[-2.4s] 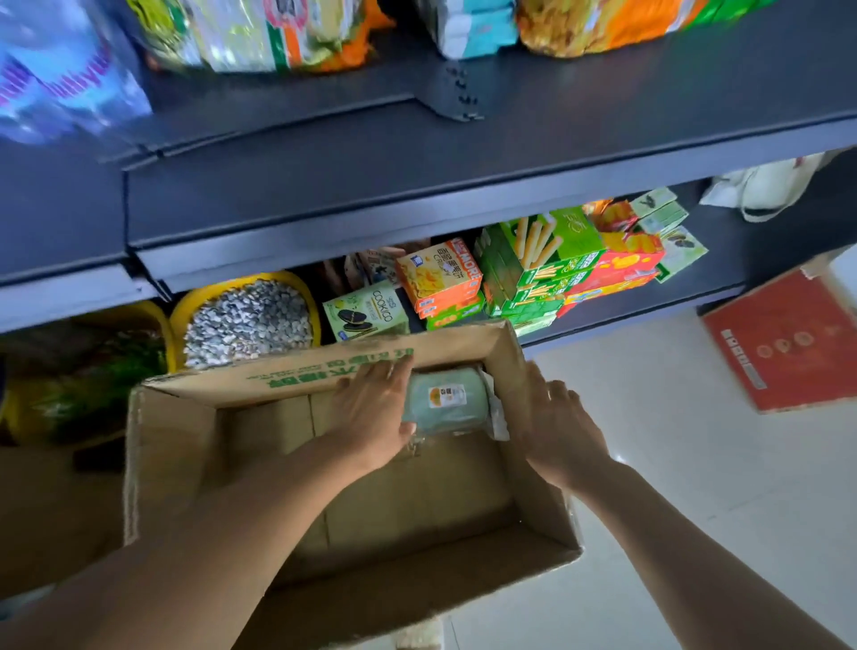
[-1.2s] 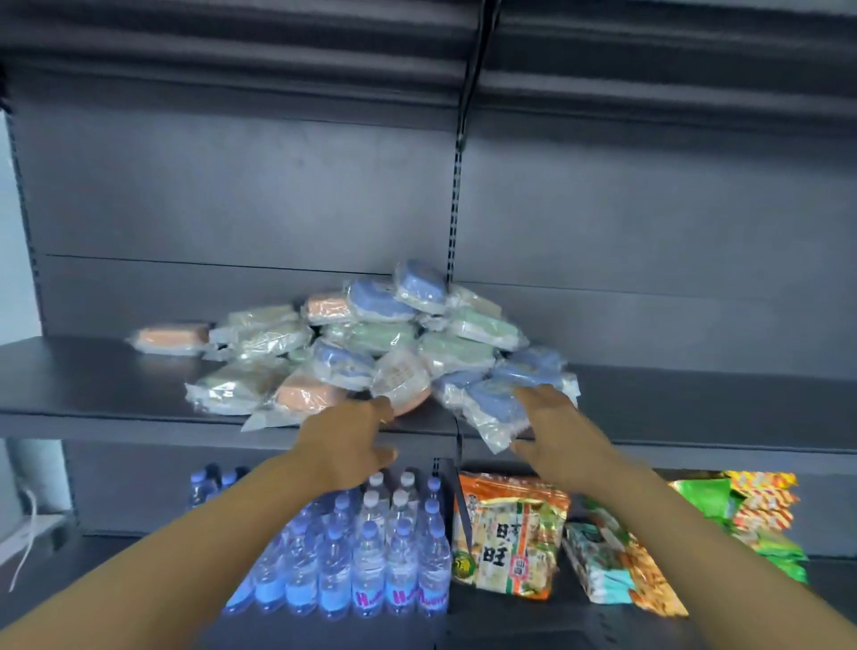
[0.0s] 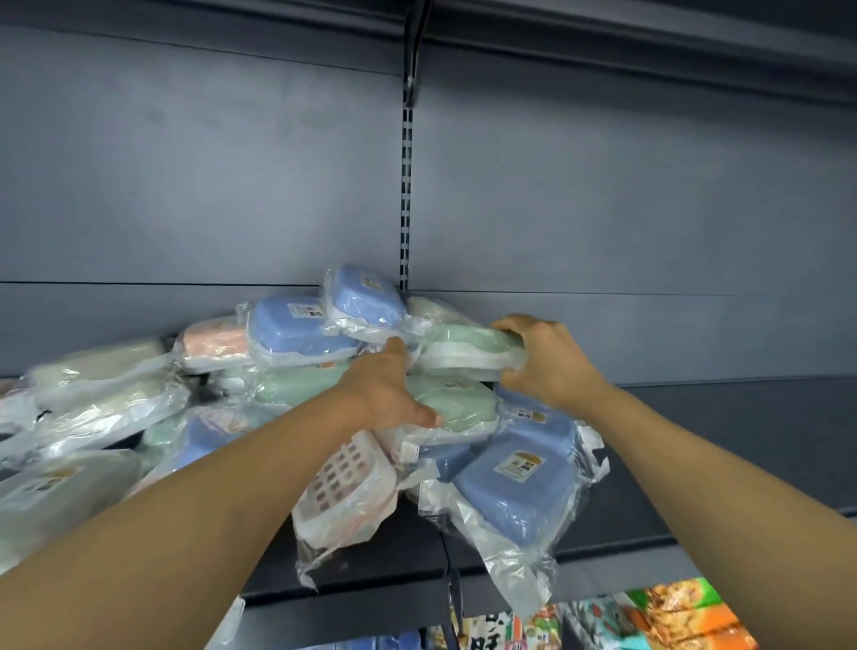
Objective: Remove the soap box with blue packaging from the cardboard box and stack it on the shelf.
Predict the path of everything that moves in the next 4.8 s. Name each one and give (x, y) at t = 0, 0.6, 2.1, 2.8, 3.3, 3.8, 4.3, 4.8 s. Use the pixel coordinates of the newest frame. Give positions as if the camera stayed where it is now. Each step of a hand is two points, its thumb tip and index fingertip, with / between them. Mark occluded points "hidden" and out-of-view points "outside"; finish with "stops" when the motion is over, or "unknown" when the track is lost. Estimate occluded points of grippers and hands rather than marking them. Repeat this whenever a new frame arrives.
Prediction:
green soap box in plastic wrap: (451, 405) (472, 421) outside outside outside outside outside outside
green soap box in plastic wrap: (470, 347) (554, 401) outside outside outside hidden hidden hidden
left hand: (441, 418)/(406, 357) (462, 429)/(436, 374) outside outside outside outside outside outside
right hand: (503, 374)/(488, 331) (568, 448)/(564, 381) outside outside outside outside outside outside

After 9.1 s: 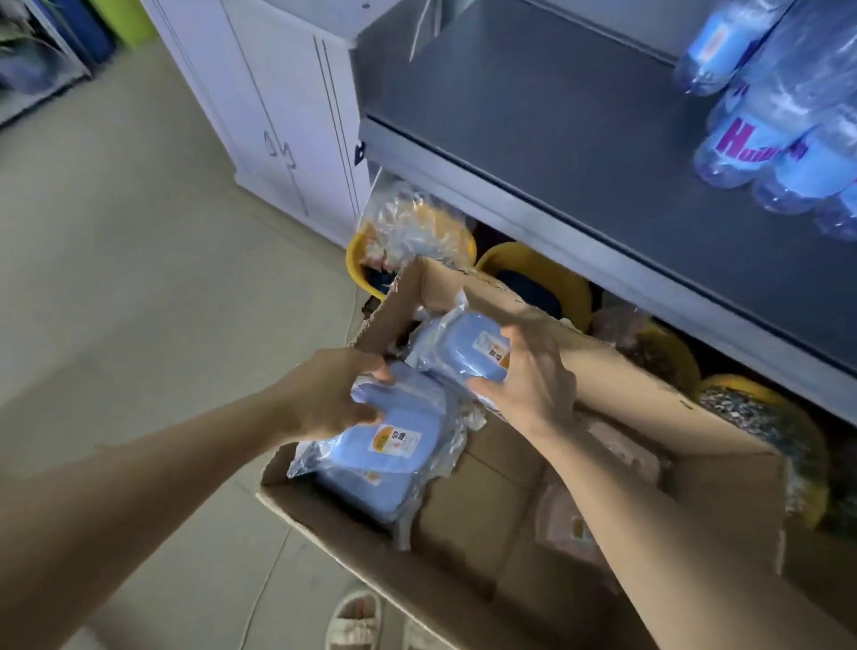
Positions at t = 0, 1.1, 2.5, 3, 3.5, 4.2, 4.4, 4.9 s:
blue soap box in plastic wrap: (388, 429) (419, 395) hidden hidden hidden hidden hidden hidden
blue soap box in plastic wrap: (477, 346) (446, 340) stops
left hand: (380, 412)/(389, 382) (390, 346)/(408, 292) unknown
right hand: (468, 374)/(507, 330) (430, 401)/(453, 409) unknown

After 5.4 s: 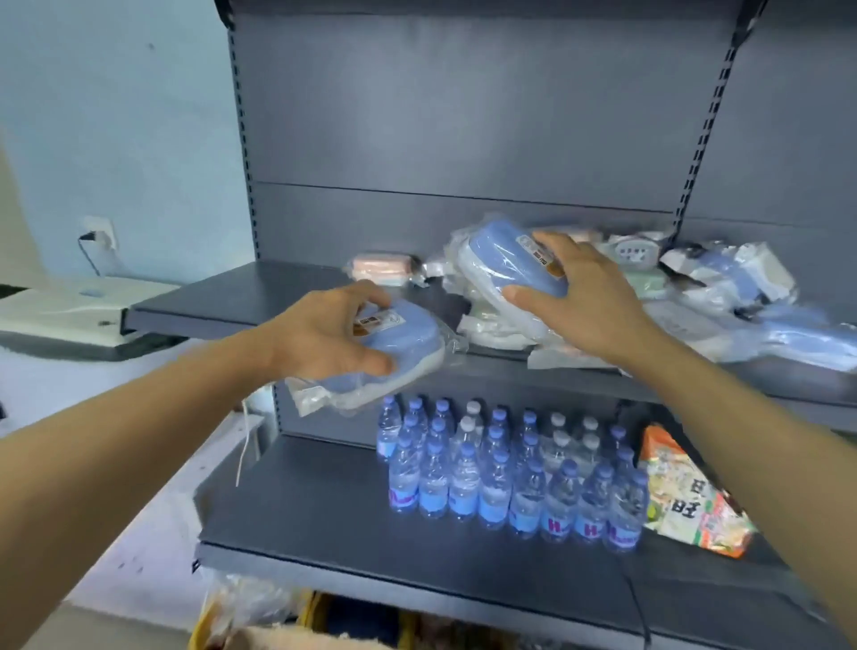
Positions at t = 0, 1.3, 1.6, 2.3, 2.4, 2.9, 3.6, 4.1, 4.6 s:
blue soap box in plastic wrap: (388, 344) outside outside outside stops
blue soap box in plastic wrap: (514, 264) outside outside outside outside outside stops
pink soap box in plastic wrap: (694, 328) (694, 328) (694, 328) (694, 328) (694, 328) (694, 328) (694, 328) (672, 335) (655, 334)
left hand: (398, 371)/(395, 311) outside outside outside outside (208, 624)/(234, 567) (407, 392)/(420, 349) (607, 329)/(588, 299) (615, 333)/(572, 303)
right hand: (504, 287)/(530, 232) outside outside outside outside (284, 598)/(299, 541) (534, 393)/(554, 338) (686, 359)/(709, 309) (668, 354)/(675, 328)

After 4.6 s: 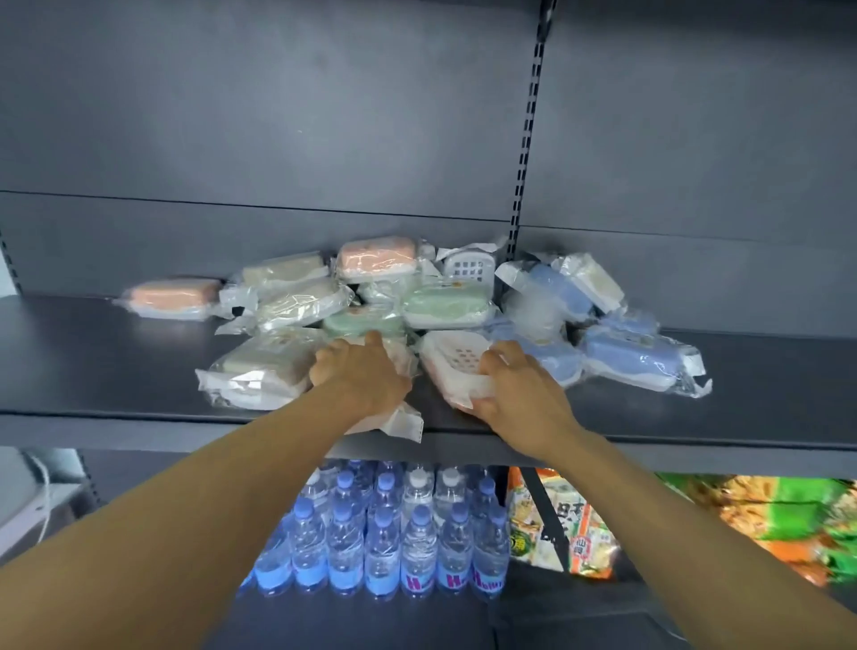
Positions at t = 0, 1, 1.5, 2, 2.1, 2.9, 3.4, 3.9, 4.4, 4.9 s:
pink soap box in plastic wrap: (380, 377) (335, 412) (230, 574) outside outside outside outside outside outside outside
pink soap box in plastic wrap: (462, 367) (437, 369) (421, 456) outside outside outside outside outside stops
left hand: (410, 371)/(369, 335) (357, 440)/(346, 363) (272, 581)/(284, 460) outside outside outside outside outside outside outside
right hand: (469, 393)/(482, 359) (429, 385)/(462, 343) (433, 485)/(461, 403) outside outside outside outside outside outside outside

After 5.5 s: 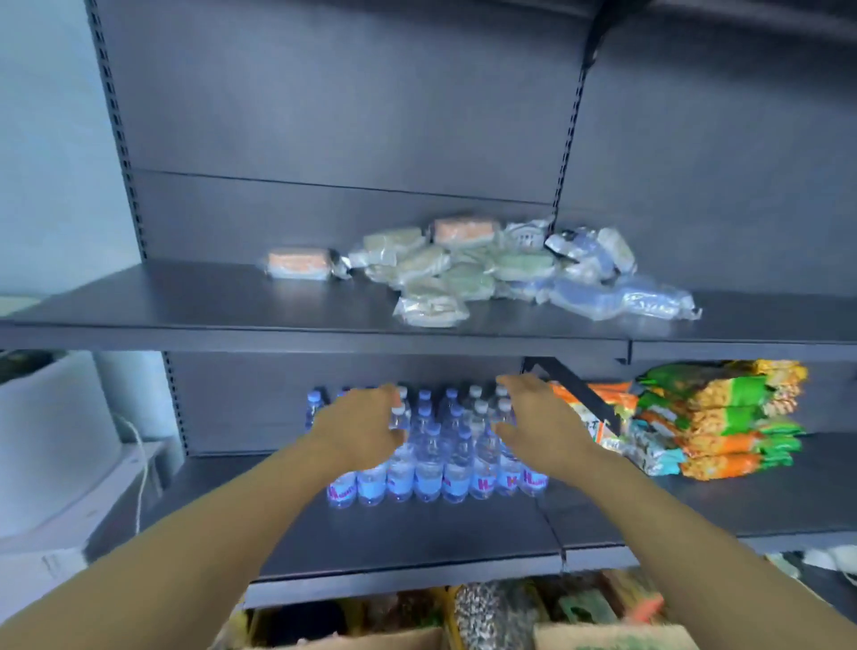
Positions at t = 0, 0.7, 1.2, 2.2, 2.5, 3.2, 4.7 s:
grey-beige soap box in plastic wrap: (431, 306) (439, 296) (423, 313) (355, 303) (355, 303) (414, 311) (612, 588)
grey-beige soap box in plastic wrap: (392, 243) (392, 243) (392, 243) (378, 239) (379, 220) (491, 301) (836, 647)
left hand: (396, 425)/(397, 403) (454, 288)/(428, 267) (451, 308)/(428, 278) (378, 296)/(362, 267) (376, 297)/(359, 269) (436, 312)/(421, 283) (667, 631)/(618, 559)
right hand: (495, 421)/(499, 381) (556, 299)/(567, 265) (493, 249)/(489, 221) (388, 250)/(378, 222) (398, 226)/(389, 205) (512, 330)/(505, 294) outside/(839, 611)

